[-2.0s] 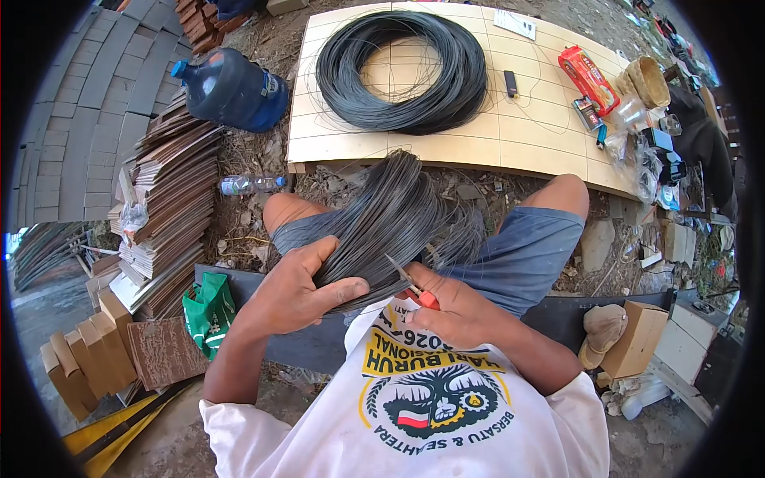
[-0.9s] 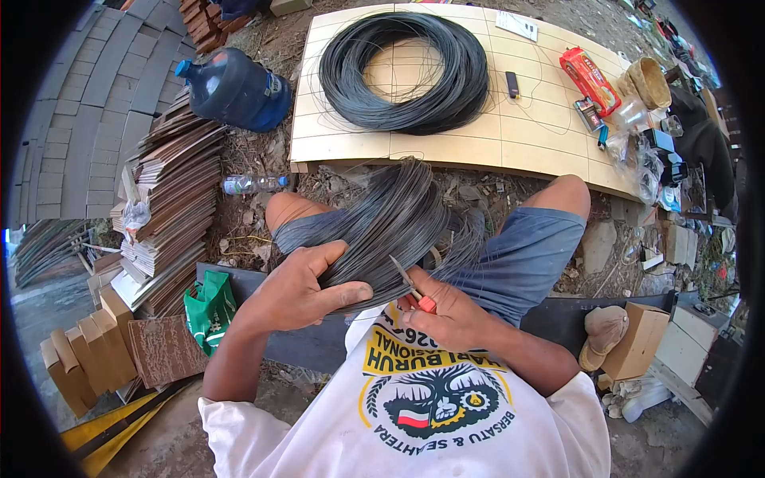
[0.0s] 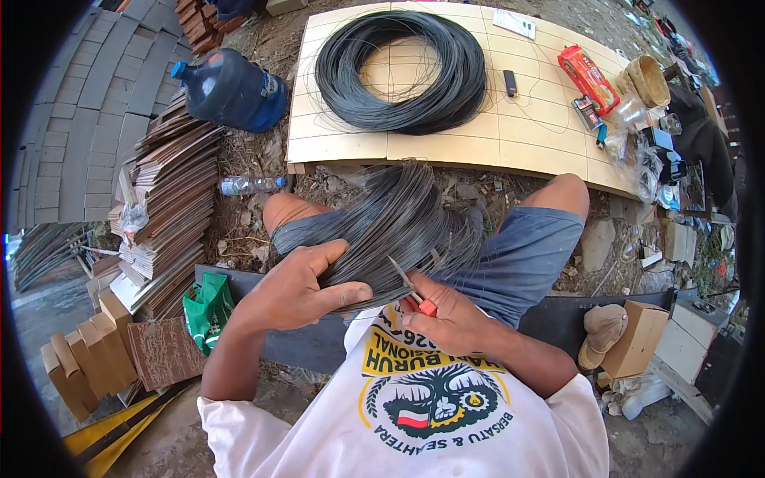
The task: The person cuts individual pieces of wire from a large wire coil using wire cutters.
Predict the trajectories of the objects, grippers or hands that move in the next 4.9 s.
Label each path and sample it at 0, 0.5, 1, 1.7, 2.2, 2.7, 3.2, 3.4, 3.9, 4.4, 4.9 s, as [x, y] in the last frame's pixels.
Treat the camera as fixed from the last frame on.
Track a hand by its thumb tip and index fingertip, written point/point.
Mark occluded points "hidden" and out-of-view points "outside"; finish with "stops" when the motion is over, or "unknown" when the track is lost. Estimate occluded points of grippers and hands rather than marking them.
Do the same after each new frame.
loose bundle of dark wire: [382, 235] [382, 240] [380, 240] [379, 236] [381, 236] [383, 233] [381, 235] [382, 234] [386, 223] [382, 216] [380, 218]
red-handled wire cutters: [416, 295] [418, 301] [418, 295] [416, 295] [421, 291] [423, 292] [421, 285] [421, 288] [423, 269] [418, 261] [417, 257]
left hand: [371, 291]/[351, 282] [373, 305]/[362, 284] [373, 304]/[351, 287] [373, 298]/[358, 276] [374, 288]/[349, 278] [376, 278]/[352, 271] [375, 284]/[355, 274] [373, 285]/[360, 273] [378, 260]/[360, 252] [372, 246]/[353, 235] [372, 250]/[352, 242]
right hand: [408, 323]/[388, 278] [410, 328]/[385, 276] [409, 325]/[388, 271] [408, 320]/[386, 274] [413, 321]/[389, 268] [415, 323]/[391, 275] [410, 317]/[391, 255] [412, 319]/[393, 255] [414, 302]/[393, 256] [405, 293]/[390, 257] [406, 289]/[388, 262]

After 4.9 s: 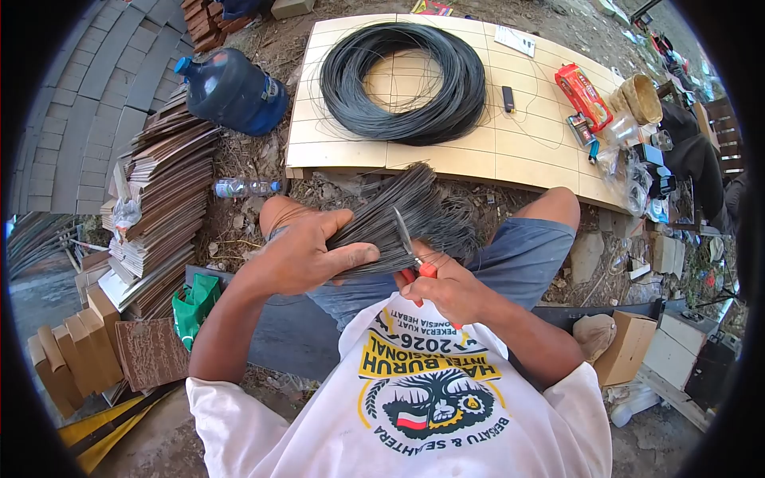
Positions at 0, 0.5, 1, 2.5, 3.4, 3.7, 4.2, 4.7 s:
left hand: [378, 254]/[356, 246] [377, 250]/[356, 241] [372, 246]/[353, 245] [370, 251]/[353, 250] [370, 240]/[353, 246] [369, 259]/[359, 257] [370, 262]/[353, 267] [360, 233]/[351, 251]

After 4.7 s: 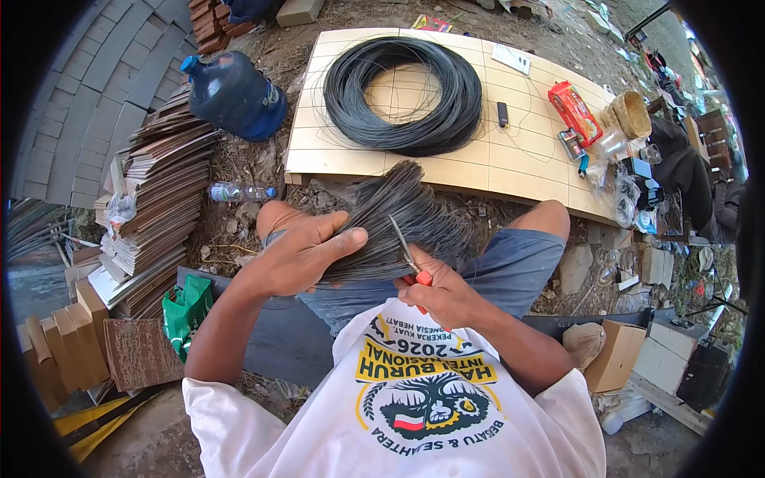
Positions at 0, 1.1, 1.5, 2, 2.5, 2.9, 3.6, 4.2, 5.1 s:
loose bundle of dark wire: [382, 225] [388, 235] [387, 236] [402, 229] [403, 227] [407, 228] [399, 228] [401, 224] [383, 220]
red-handled wire cutters: [415, 269] [421, 278] [420, 278] [414, 263] [418, 267] [416, 262] [418, 266] [419, 262] [414, 252]
left hand: [365, 232]/[353, 251] [385, 263]/[362, 263] [383, 269]/[360, 266] [384, 268]/[367, 260] [382, 255]/[362, 262] [385, 264]/[367, 266] [382, 264]/[363, 264] [375, 244]/[356, 253] [375, 242]/[363, 237]
right hand: [401, 296]/[383, 258] [411, 309]/[398, 270] [410, 303]/[392, 265] [408, 296]/[392, 272] [406, 296]/[396, 261] [404, 291]/[400, 278] [407, 291]/[397, 265] [407, 293]/[390, 264] [401, 278]/[389, 254]

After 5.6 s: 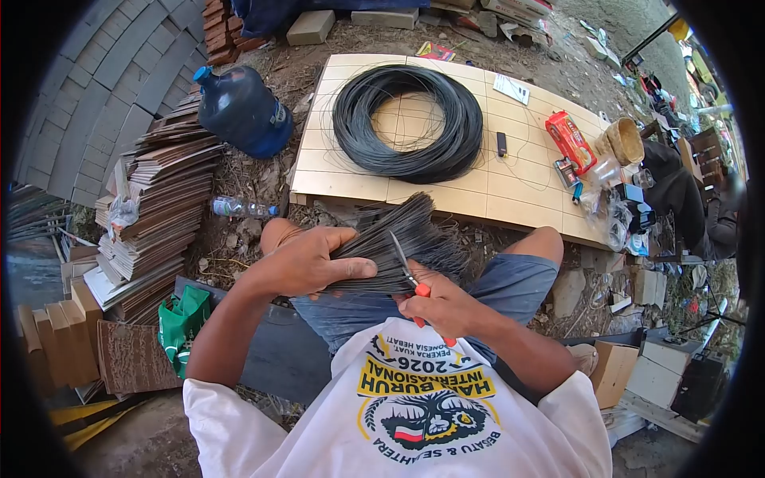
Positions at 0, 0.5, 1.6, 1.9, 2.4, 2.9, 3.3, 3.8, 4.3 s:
left hand: [376, 269]/[365, 263] [379, 274]/[368, 268] [385, 265]/[366, 269] [383, 270]/[368, 275] [382, 268]/[368, 267] [382, 269]/[369, 268] [381, 251]/[362, 266] [386, 270]/[376, 273] [384, 255]/[368, 273]

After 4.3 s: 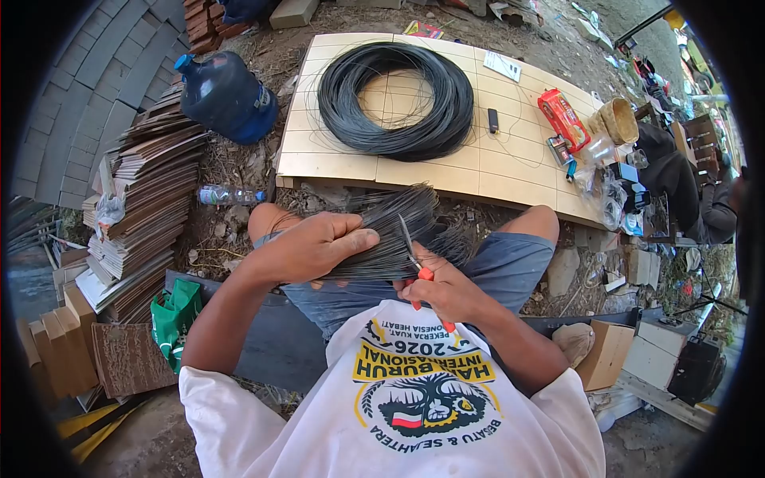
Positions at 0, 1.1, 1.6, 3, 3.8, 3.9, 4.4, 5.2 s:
loose bundle of dark wire: [385, 234] [382, 238] [387, 238] [408, 257] [403, 254] [403, 254] [403, 250] [405, 245]
red-handled wire cutters: [417, 266] [417, 273] [421, 280] [413, 317] [414, 310] [414, 309] [414, 307] [418, 300]
left hand: [375, 235]/[359, 255] [377, 257]/[360, 264] [382, 243]/[362, 263] [396, 290]/[365, 291] [391, 289]/[360, 287] [394, 288]/[363, 288] [390, 276]/[358, 280] [393, 272]/[363, 272]
right hand: [403, 294]/[389, 258] [406, 299]/[393, 275] [407, 305]/[393, 269] [396, 348]/[383, 314] [396, 334]/[381, 297] [397, 334]/[383, 296] [394, 329]/[387, 285] [401, 323]/[391, 299]

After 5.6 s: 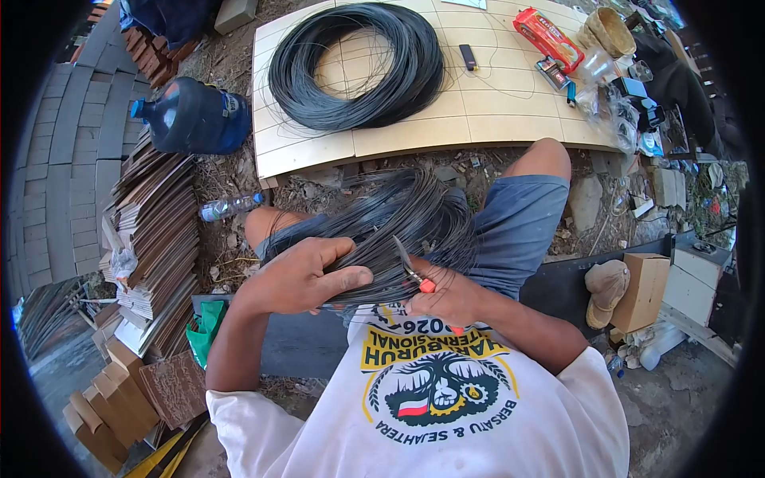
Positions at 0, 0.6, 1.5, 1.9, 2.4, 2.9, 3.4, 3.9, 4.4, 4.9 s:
left hand: [372, 276]/[347, 283] [371, 273]/[346, 281] [369, 270]/[354, 276] [369, 260]/[345, 271] [377, 273]/[352, 276] [374, 267]/[349, 276] [368, 252]/[344, 268] [374, 271]/[352, 277] [375, 270]/[354, 276] [369, 246]/[349, 263]
right hand: [403, 308]/[387, 274] [411, 311]/[385, 258] [402, 303]/[388, 251] [401, 309]/[389, 260] [408, 308]/[395, 298] [409, 298]/[391, 272] [405, 306]/[395, 294] [407, 304]/[391, 282] [407, 304]/[390, 263] [406, 303]/[390, 272]

